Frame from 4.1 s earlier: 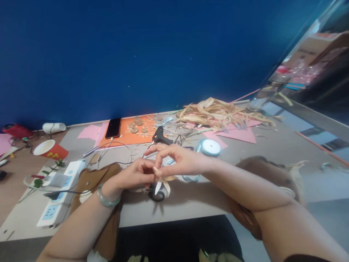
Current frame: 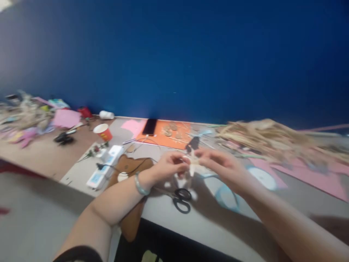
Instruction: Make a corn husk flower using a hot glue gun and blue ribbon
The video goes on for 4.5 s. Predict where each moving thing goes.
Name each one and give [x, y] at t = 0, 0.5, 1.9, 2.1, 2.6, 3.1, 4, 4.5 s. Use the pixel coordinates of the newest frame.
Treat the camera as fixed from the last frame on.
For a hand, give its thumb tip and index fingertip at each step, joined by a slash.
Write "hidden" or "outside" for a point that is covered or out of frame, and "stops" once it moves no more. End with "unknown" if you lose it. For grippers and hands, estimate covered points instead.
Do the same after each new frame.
corn husk flower: [193, 163] [183, 144] [180, 143] [180, 144] [180, 145] [181, 146] [188, 160] [189, 159]
left hand: [193, 167]/[189, 168] [183, 150]/[181, 150] [182, 152]/[175, 151] [182, 152]/[175, 152] [181, 153]/[176, 153] [182, 154]/[176, 154] [190, 163]/[184, 163] [190, 162]/[184, 163]
right hand: [197, 157]/[202, 167] [212, 151]/[214, 152] [204, 154]/[203, 160] [199, 158]/[197, 162] [204, 157]/[203, 165] [198, 166]/[199, 166] [195, 166]/[198, 163] [196, 165]/[198, 161]

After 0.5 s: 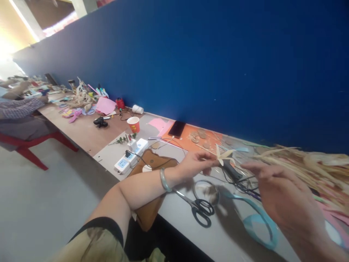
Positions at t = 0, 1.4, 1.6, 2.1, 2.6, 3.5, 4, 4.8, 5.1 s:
corn husk flower: [222, 156] [218, 154] [217, 155] [218, 156] [218, 157] [225, 175] [226, 174] [222, 171] [222, 171]
left hand: [222, 162]/[216, 162] [219, 164]/[209, 161] [218, 165]/[209, 161] [217, 165]/[210, 164] [218, 166]/[210, 164] [227, 178]/[218, 177] [228, 178]/[219, 176] [224, 175]/[216, 172] [223, 175]/[216, 172]
right hand: [260, 174]/[263, 176] [245, 174]/[243, 181] [240, 176]/[233, 180] [247, 177]/[242, 186] [239, 186]/[237, 185] [234, 184]/[237, 182] [235, 183]/[236, 179] [231, 186]/[232, 175] [232, 187]/[232, 174]

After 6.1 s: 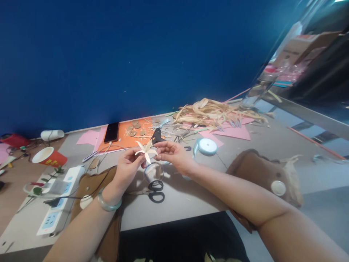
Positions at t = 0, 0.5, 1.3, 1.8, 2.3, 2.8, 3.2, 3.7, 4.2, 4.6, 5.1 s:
corn husk flower: [146, 151] [146, 151] [146, 151] [146, 151] [147, 151] [150, 156] [144, 145] stops
light blue ribbon: [186, 176] [186, 176] [186, 176] [186, 176] [186, 176] [186, 176] [186, 176] [189, 174] [186, 169] [182, 168] [174, 172]
right hand: [156, 158]/[155, 147] [156, 158]/[157, 145] [157, 155]/[157, 144] [157, 155]/[158, 144] [157, 157]/[157, 145] [161, 146]/[158, 147] [160, 149]/[160, 146] [176, 159]/[175, 160] [165, 150]/[166, 151] [161, 150]/[164, 150] [164, 151]/[163, 153]

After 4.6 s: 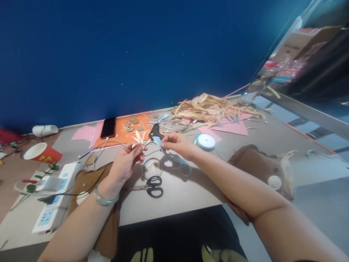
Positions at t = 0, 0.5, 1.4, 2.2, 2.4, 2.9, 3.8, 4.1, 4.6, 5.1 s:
corn husk flower: [140, 139] [142, 141] [147, 142] [152, 144] [152, 145] [153, 145] [154, 146] [154, 146] [142, 137] [140, 135]
light blue ribbon: [182, 164] [173, 168] [168, 168] [170, 168] [170, 168] [170, 169] [170, 169] [170, 169] [167, 160] [165, 159]
left hand: [144, 146]/[141, 148] [146, 147]/[144, 150] [147, 149]/[147, 151] [153, 152]/[149, 154] [152, 152]/[148, 148] [153, 151]/[151, 153] [155, 152]/[154, 154] [155, 152]/[154, 154] [142, 144]/[140, 145] [140, 143]/[137, 145]
right hand: [160, 145]/[162, 145] [163, 147]/[162, 149] [159, 144]/[163, 143] [156, 150]/[155, 151] [156, 150]/[156, 151] [154, 151]/[156, 152] [154, 151]/[158, 151] [153, 151]/[157, 151] [172, 125]/[173, 126] [162, 141]/[161, 134]

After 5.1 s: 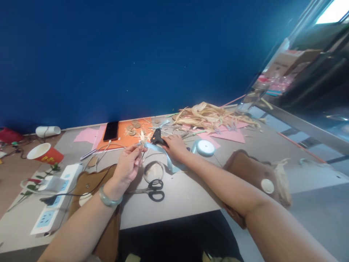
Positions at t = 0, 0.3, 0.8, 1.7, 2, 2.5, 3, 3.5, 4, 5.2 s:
corn husk flower: [144, 138] [138, 134] [138, 135] [141, 136] stops
black hot glue gun: [158, 138] [164, 126] [176, 118] [157, 146] stops
light blue ribbon: [170, 162] [161, 155] [160, 157] [164, 165] stops
right hand: [163, 146]/[162, 139] [171, 134]/[169, 128] [177, 129]/[178, 125] [160, 153]/[164, 156] stops

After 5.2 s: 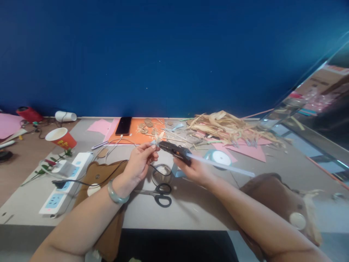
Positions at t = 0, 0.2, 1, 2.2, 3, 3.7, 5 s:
corn husk flower: [158, 138] [158, 137] [164, 149] [173, 151] [175, 154] stops
black hot glue gun: [176, 151] [176, 151] [194, 128] [189, 139] stops
light blue ribbon: [177, 171] [177, 171] [182, 169] [181, 178] [183, 180] stops
left hand: [158, 146]/[156, 146] [158, 145]/[156, 147] [163, 156]/[160, 156] [168, 157]/[167, 156] [173, 162]/[171, 165] [173, 161]/[173, 162] [169, 173]/[178, 163]
right hand: [175, 158]/[175, 159] [174, 158]/[176, 159] [195, 137]/[196, 127] [175, 158]/[173, 156] [174, 159]/[177, 159] [175, 157]/[180, 161] [175, 155]/[181, 161]

